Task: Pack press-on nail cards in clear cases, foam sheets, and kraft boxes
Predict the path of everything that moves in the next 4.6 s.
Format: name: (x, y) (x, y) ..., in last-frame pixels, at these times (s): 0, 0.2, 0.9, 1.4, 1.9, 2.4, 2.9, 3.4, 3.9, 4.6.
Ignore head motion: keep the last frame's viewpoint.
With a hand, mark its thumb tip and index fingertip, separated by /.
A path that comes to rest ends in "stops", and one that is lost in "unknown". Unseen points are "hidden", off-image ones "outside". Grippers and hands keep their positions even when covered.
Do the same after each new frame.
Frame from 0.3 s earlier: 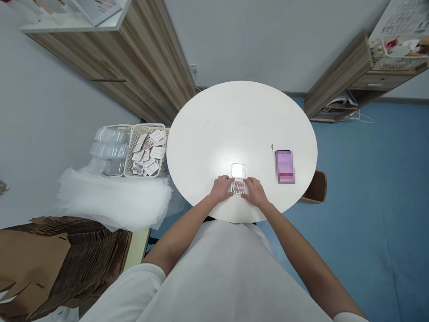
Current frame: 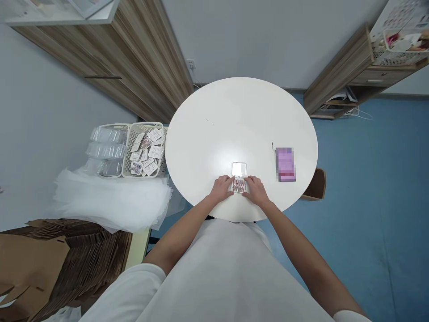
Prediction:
press-on nail card: (239, 185) (238, 185) (236, 186) (237, 187) (239, 188) (240, 185) (243, 186) (248, 188) (253, 187) (225, 185)
clear hinged plastic case: (239, 181) (239, 181) (237, 181) (238, 181) (239, 186) (240, 184) (243, 185) (248, 186) (253, 185) (225, 184)
left hand: (233, 194)/(235, 179) (232, 195)/(232, 179) (229, 187)/(230, 183) (230, 188)/(229, 182) (230, 190)/(231, 181) (232, 189)/(232, 181) (236, 191)/(235, 184) (241, 193)/(238, 202) (246, 202)/(240, 179) (221, 200)/(220, 172)
right hand: (243, 194)/(243, 180) (244, 194)/(245, 179) (245, 189)/(245, 181) (247, 187)/(246, 176) (252, 179)/(246, 174) (254, 179)/(249, 172) (253, 193)/(256, 189) (257, 195)/(260, 189) (261, 193)/(264, 187) (237, 198)/(238, 178)

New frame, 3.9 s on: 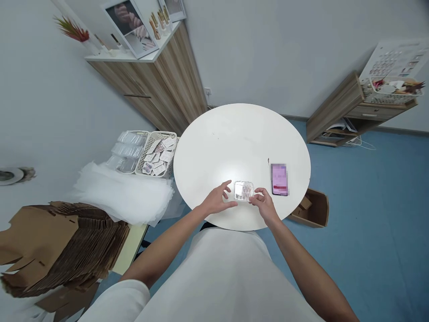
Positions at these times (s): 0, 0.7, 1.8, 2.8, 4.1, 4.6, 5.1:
press-on nail card: (244, 191) (220, 186) (185, 164) (185, 162) stops
clear hinged plastic case: (244, 191) (220, 186) (185, 163) stops
white foam sheet: (125, 192) (125, 192) (125, 192) (125, 192) (125, 192) (125, 192) (114, 194)
left hand: (236, 203)/(233, 184) (214, 198)/(217, 175) (183, 171)/(183, 161) (181, 170)/(181, 161) (144, 211)/(142, 204) (140, 217)/(139, 208) (134, 210)/(129, 201)
right hand: (251, 197)/(255, 193) (228, 198)/(231, 182) (188, 171)/(187, 163) (187, 168)/(193, 162) (149, 203)/(146, 197) (145, 197)/(144, 185) (137, 191)/(137, 183)

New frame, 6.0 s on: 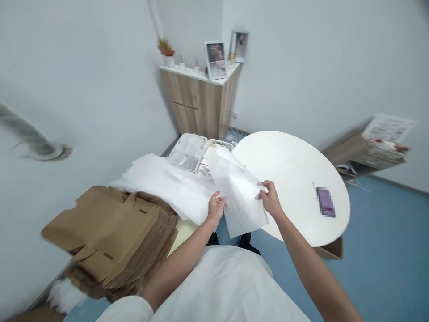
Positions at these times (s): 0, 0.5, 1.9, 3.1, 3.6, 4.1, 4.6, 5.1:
press-on nail card: (241, 170) (241, 170) (241, 170) (243, 170) (276, 188) (292, 205) stops
clear hinged plastic case: (241, 170) (241, 170) (241, 170) (244, 170) (277, 186) (294, 203) (297, 206) (297, 206)
white foam sheet: (237, 191) (284, 202) (277, 200) stops
left hand: (225, 197)/(218, 192) (270, 200)/(264, 189) (276, 210)/(278, 201) (236, 176)/(234, 170) (265, 191)/(267, 185) (282, 209)/(283, 204) (278, 214)/(279, 206) (282, 230)/(280, 219)
right hand: (261, 190)/(261, 185) (307, 214)/(308, 216) (294, 213)/(291, 206) (249, 181)/(249, 171) (284, 198)/(282, 188) (299, 218)/(294, 207) (295, 222)/(293, 214) (294, 225)/(291, 227)

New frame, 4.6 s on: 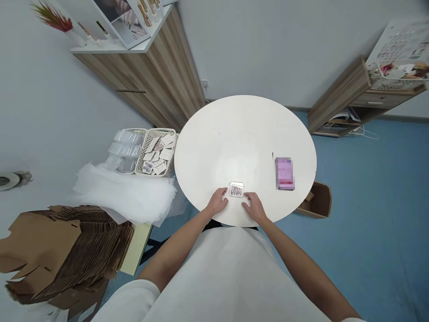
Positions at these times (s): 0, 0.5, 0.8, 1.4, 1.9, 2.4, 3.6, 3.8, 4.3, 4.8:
left hand: (225, 200)/(228, 190) (228, 215)/(228, 204) (225, 206)/(226, 204) (222, 200)/(225, 200) (223, 191)/(224, 190) (223, 191)/(226, 189) (228, 210)/(231, 205) (229, 205)/(231, 201) (229, 193)/(231, 190) (228, 193)/(228, 185)
right hand: (244, 204)/(243, 195) (243, 207)/(242, 209) (243, 204)/(243, 207) (251, 204)/(249, 206) (251, 196)/(250, 198) (245, 202)/(240, 200) (238, 211)/(237, 207) (239, 207)/(238, 204) (242, 192)/(241, 190) (248, 196)/(245, 191)

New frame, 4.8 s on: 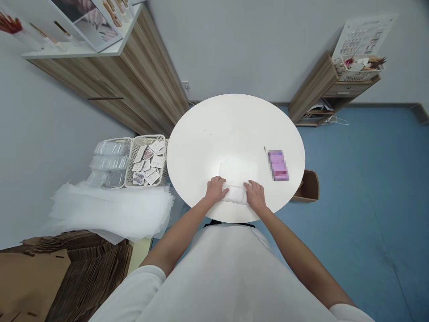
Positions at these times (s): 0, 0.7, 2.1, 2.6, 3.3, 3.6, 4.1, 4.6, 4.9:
white foam sheet: (237, 183) (233, 188) (233, 182) (233, 182) (230, 184) (228, 183) stops
left hand: (228, 191)/(227, 184) (231, 209)/(232, 198) (232, 200)/(235, 187) (230, 201)/(235, 187) (235, 207)/(238, 194) (232, 205)/(229, 190) (220, 189)/(211, 188) (228, 195)/(228, 192) (231, 197)/(233, 193)
right hand: (248, 192)/(244, 187) (241, 209)/(237, 200) (244, 187)/(255, 181) (244, 185)/(248, 182) (242, 190)/(240, 184) (240, 193)/(239, 181) (236, 194)/(235, 181) (231, 195)/(229, 184) (231, 189)/(230, 185)

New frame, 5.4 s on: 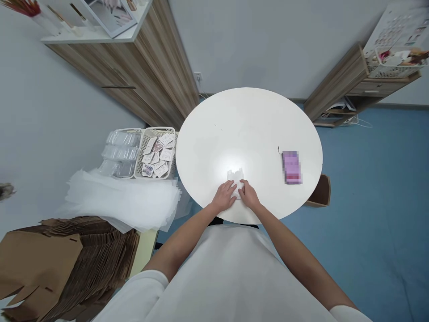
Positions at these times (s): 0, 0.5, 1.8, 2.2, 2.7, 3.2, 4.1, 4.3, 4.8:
white foam sheet: (235, 182) (236, 185) (235, 181) (235, 181) (221, 175) (190, 159) (187, 156) stops
left hand: (236, 198)/(238, 187) (236, 198)/(237, 185) (230, 184)/(227, 179) (228, 184)/(224, 184) (214, 181)/(212, 177) (190, 172)/(184, 160) (187, 181)/(184, 170) (185, 199)/(186, 190) (124, 263)/(124, 253)
right hand: (242, 190)/(241, 182) (240, 201)/(235, 188) (244, 190)/(244, 187) (242, 182)/(244, 182) (226, 179)/(229, 177) (196, 164)/(198, 160) (201, 170)/(204, 167) (199, 183)/(200, 179) (146, 231)/(144, 227)

